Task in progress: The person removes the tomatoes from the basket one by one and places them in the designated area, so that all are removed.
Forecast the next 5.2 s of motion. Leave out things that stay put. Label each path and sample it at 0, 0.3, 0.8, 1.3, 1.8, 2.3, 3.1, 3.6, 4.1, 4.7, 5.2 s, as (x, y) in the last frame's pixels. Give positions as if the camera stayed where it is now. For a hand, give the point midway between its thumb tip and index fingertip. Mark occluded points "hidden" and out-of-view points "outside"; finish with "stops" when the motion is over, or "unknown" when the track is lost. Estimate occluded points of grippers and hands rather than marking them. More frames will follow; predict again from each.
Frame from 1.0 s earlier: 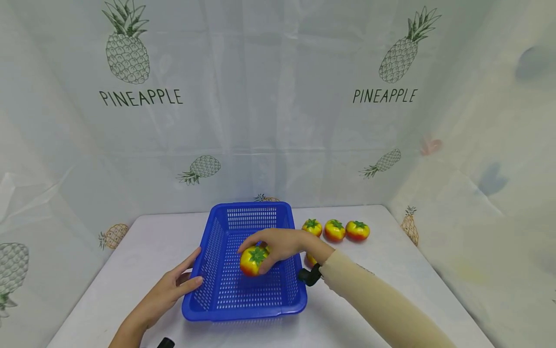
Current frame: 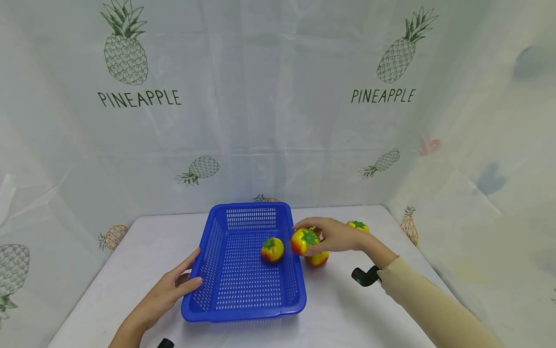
yellow-red tomato: (305, 242) (318, 241) (336, 240) (343, 243) (345, 247) (344, 250) (344, 256) stops
right hand: (300, 244) (315, 243) (333, 242) (342, 245) (343, 248) (343, 251) (342, 256) stops

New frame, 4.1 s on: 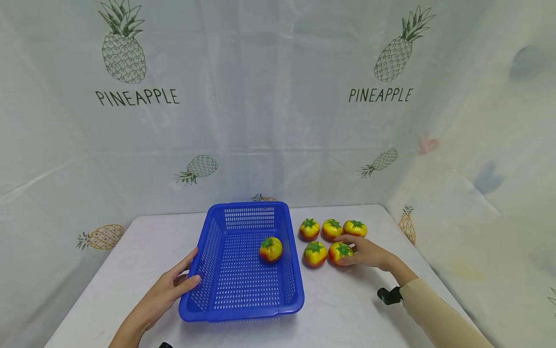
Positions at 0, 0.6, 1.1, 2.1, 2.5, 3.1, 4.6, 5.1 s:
yellow-red tomato: (271, 249) (271, 249) (271, 249) (271, 249) (271, 249) (271, 249) (269, 256) (263, 261)
right hand: (340, 254) (341, 255) (342, 255) (329, 236) (297, 226) (271, 231) (261, 258) (254, 264)

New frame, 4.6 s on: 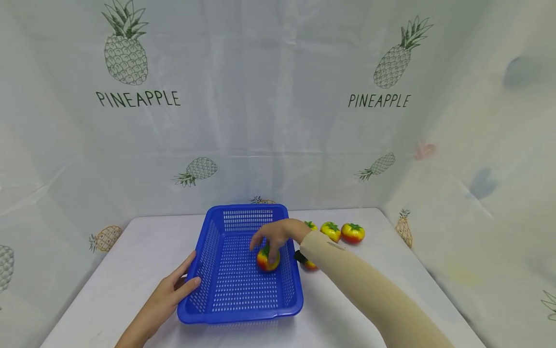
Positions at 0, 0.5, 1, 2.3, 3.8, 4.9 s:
yellow-red tomato: (268, 258) (262, 264) (259, 265) (261, 250) (328, 231) (364, 244)
right hand: (260, 261) (252, 267) (252, 270) (256, 255) (326, 232) (365, 244)

